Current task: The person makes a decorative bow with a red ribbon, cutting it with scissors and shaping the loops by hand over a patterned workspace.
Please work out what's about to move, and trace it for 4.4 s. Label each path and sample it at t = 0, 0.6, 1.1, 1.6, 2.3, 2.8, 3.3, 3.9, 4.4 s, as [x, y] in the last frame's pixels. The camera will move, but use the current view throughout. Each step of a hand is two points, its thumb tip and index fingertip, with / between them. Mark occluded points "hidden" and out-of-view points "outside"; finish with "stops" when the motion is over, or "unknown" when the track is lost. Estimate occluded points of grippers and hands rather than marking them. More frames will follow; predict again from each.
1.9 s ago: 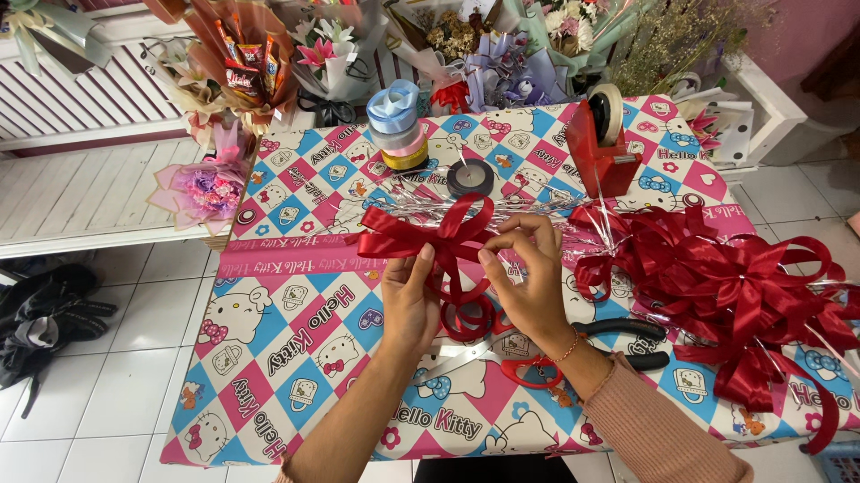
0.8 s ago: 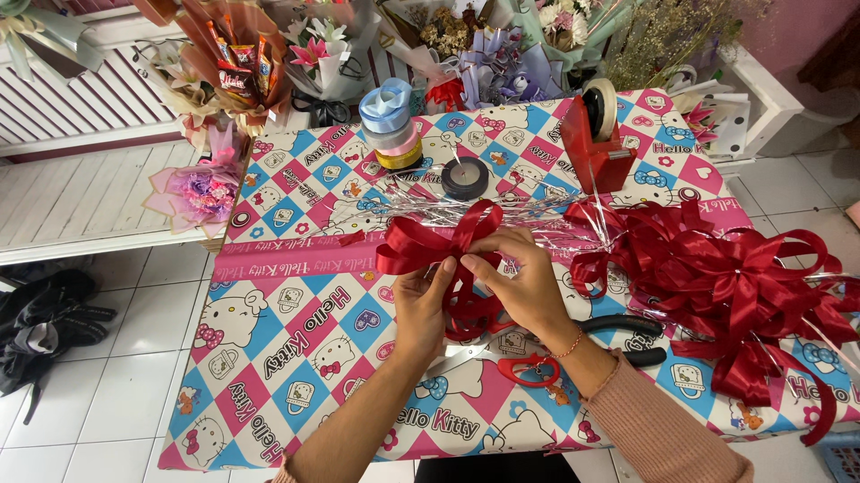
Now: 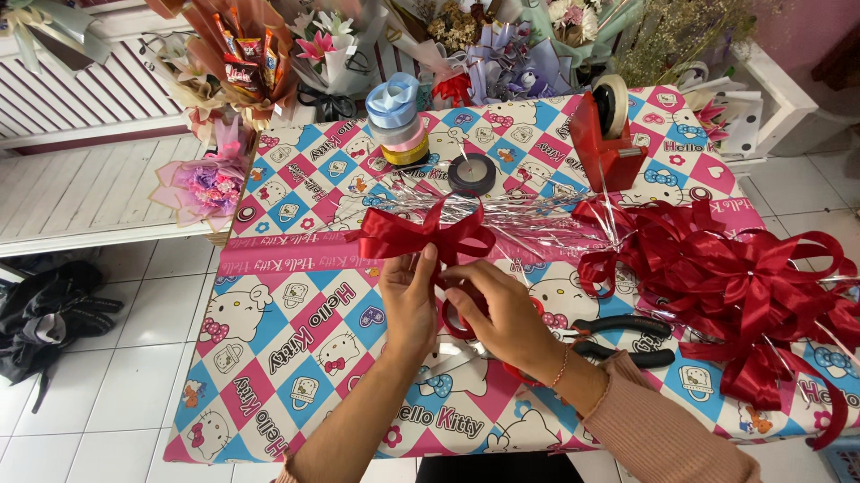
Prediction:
red ribbon bow: [429, 237] [421, 236] [460, 245] [472, 255] [471, 260] [464, 257] stops
left hand: [434, 247]/[429, 235] [423, 246]/[422, 249] [455, 259]/[448, 243] [464, 259]/[459, 233] [467, 264]/[436, 242] [463, 259]/[426, 227] stops
right hand: [452, 286]/[445, 282] [447, 279]/[442, 249] [463, 249]/[462, 235] [476, 258]/[474, 240] [476, 265]/[476, 260] [476, 255]/[474, 251] [474, 254]/[476, 251] [473, 261]/[475, 260] [469, 261]/[470, 259]

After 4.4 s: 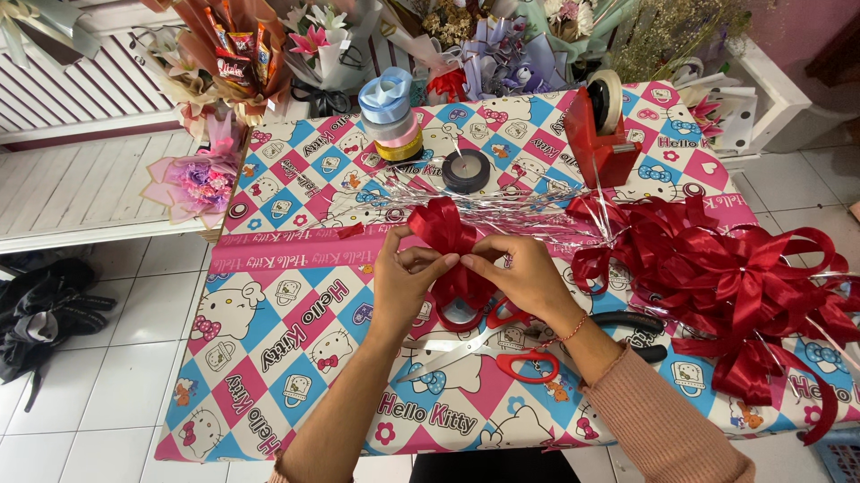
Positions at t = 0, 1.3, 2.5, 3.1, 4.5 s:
red ribbon bow: [454, 255] [455, 255] [408, 250] [450, 260] [456, 253]
silver twist tie: hidden hidden [505, 252] [460, 264] [463, 250]
left hand: [457, 257]/[423, 226] [457, 259]/[412, 232] [406, 245]/[364, 223] [454, 265]/[411, 238] [457, 253]/[422, 232]
right hand: [464, 258]/[465, 256] [465, 257]/[465, 257] [493, 239]/[496, 240] [461, 263]/[461, 261] [466, 248]/[469, 248]

